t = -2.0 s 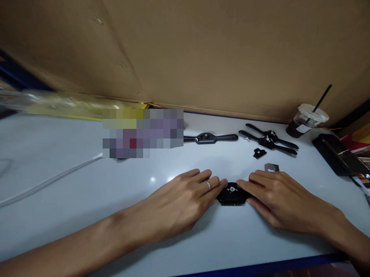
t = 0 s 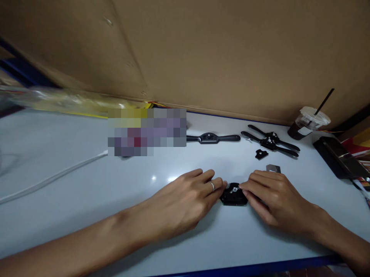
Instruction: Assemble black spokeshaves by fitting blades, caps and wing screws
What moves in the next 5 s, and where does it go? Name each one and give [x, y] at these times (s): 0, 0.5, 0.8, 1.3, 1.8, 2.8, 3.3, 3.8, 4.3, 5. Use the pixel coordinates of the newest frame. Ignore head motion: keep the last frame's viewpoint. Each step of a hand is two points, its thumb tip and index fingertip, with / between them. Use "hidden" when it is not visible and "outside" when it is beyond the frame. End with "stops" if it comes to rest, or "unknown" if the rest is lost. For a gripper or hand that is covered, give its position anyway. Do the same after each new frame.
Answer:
left hand: [212, 194]/[219, 195] [212, 194]/[220, 194] [212, 193]/[219, 194] [212, 194]/[219, 195] [212, 194]/[218, 196] [213, 194]/[219, 196] [211, 196]/[216, 202] [211, 192]/[218, 199] [212, 192]/[221, 193] [213, 193]/[214, 202]
right hand: [247, 189]/[242, 197] [255, 197]/[243, 193] [252, 198]/[238, 190] [253, 197]/[238, 188] [252, 196]/[240, 191] [238, 191]/[240, 190] [234, 185]/[241, 196] [233, 181]/[240, 192] [255, 166]/[259, 178] [239, 199]/[247, 198]

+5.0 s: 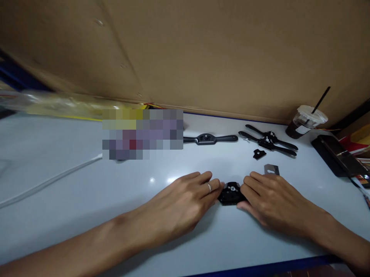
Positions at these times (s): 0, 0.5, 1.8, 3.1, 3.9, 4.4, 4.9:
black spokeshave: [232, 195] [231, 195] [240, 194] [235, 196] [237, 194] [240, 188] [269, 142]
silver wing screw: [246, 140] [246, 140] [246, 140] [246, 145] [235, 163] stops
silver wing screw: [232, 189] [233, 188] [235, 188] [236, 188] [236, 188] [236, 184] [270, 139]
left hand: [211, 194]/[213, 203] [211, 193]/[213, 204] [217, 194]/[225, 188] [214, 192]/[223, 192] [214, 192]/[224, 192] [215, 187]/[227, 181] [201, 158]/[211, 139]
right hand: [237, 200]/[246, 199] [237, 199]/[245, 202] [255, 196]/[249, 195] [260, 150]/[245, 134] [257, 194]/[257, 192] [250, 192]/[249, 194] [276, 152]/[278, 157]

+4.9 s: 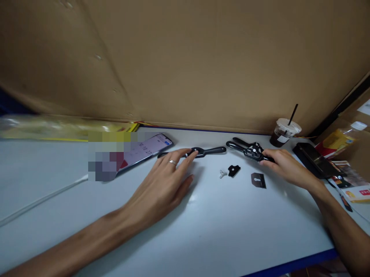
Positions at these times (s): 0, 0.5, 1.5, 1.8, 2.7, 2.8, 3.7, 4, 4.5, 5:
black spokeshave: [253, 152] [251, 159] stops
black spokeshave body: [197, 152] [196, 154] [200, 177] [202, 179] [216, 214] [215, 214] [221, 209] [223, 212] [225, 215] [225, 216]
grey slotted blade: [258, 180] [258, 180] [258, 180] [258, 180] [258, 180] [258, 180] [256, 180] [256, 185] [225, 210] [225, 211]
small black cap plate: [234, 170] [234, 170] [233, 171] [234, 177] [238, 181] stops
silver wing screw: [223, 174] [223, 174] [222, 177] [224, 185] [232, 193] stops
silver wing screw: [254, 149] [252, 155] stops
left hand: [190, 171]/[199, 153] [184, 168]/[193, 153] [187, 185]/[191, 192] [186, 187]/[191, 193] [193, 211]/[212, 208] [190, 213]/[208, 209] [196, 211]/[210, 210] [203, 210]/[211, 213] [205, 212]/[212, 212] [201, 216]/[212, 214]
right hand: [261, 161]/[263, 165] [262, 166]/[261, 167] [259, 189]/[223, 175] [255, 194]/[227, 181] [251, 169]/[245, 168] [252, 170]/[246, 170] [261, 185]/[255, 180] [254, 184]/[257, 189] [226, 204]/[225, 211] [226, 201]/[223, 208]

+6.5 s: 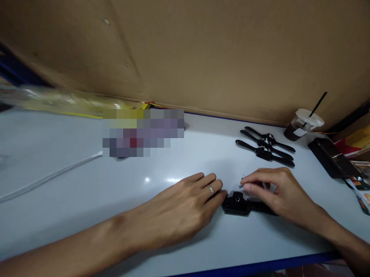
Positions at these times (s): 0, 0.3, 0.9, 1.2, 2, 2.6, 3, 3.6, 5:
silver wing screw: [242, 184] [242, 184] hidden hidden [236, 194] [235, 193] [235, 192] hidden [240, 196]
right hand: [245, 184]/[241, 191] [249, 179]/[240, 174] [251, 178]/[251, 182] [255, 177]/[255, 186] [235, 195]/[235, 202] [239, 194]/[237, 205] [238, 192]/[236, 198] [239, 184]/[242, 198] [243, 183]/[241, 197]

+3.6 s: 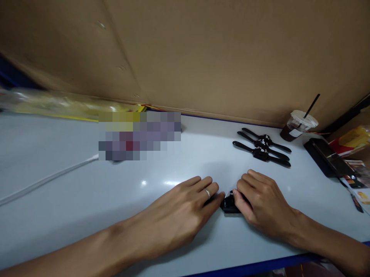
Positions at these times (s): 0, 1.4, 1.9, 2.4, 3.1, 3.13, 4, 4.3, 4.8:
left hand: [209, 201]/[221, 202] [206, 202]/[220, 203] [206, 202]/[221, 203] [206, 201]/[221, 203] [206, 201]/[221, 202] [206, 201]/[222, 202] [208, 200]/[218, 204] [207, 201]/[218, 206] [210, 202]/[228, 190]
right hand: [237, 185]/[240, 199] [240, 184]/[239, 198] [244, 179]/[243, 196] [240, 184]/[240, 197] [238, 184]/[250, 205] [239, 183]/[252, 205] [235, 196]/[253, 220] [236, 192]/[251, 211] [250, 207]/[237, 197]

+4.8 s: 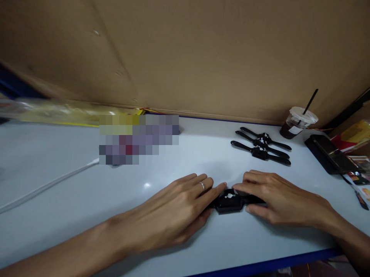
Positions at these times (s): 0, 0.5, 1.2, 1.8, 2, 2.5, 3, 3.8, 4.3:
grey slotted blade: [230, 212] [231, 211] hidden hidden hidden hidden [230, 210] [231, 209] [229, 204]
small black cap plate: [230, 199] [230, 198] [227, 198] [227, 201] [226, 201] [226, 201] [231, 198] [231, 197] [229, 190]
left hand: [208, 202]/[226, 190] [208, 201]/[221, 196] [207, 202]/[216, 203] [210, 205]/[214, 203] [210, 204]/[215, 204] [206, 201]/[215, 204] [209, 196]/[220, 192] stops
right hand: [249, 206]/[236, 197] [250, 200]/[246, 203] [230, 204]/[237, 212] [234, 197]/[230, 194] [232, 197]/[238, 198] [231, 193]/[234, 204] [252, 160]/[263, 176] [250, 204]/[251, 202] [242, 198]/[247, 201]

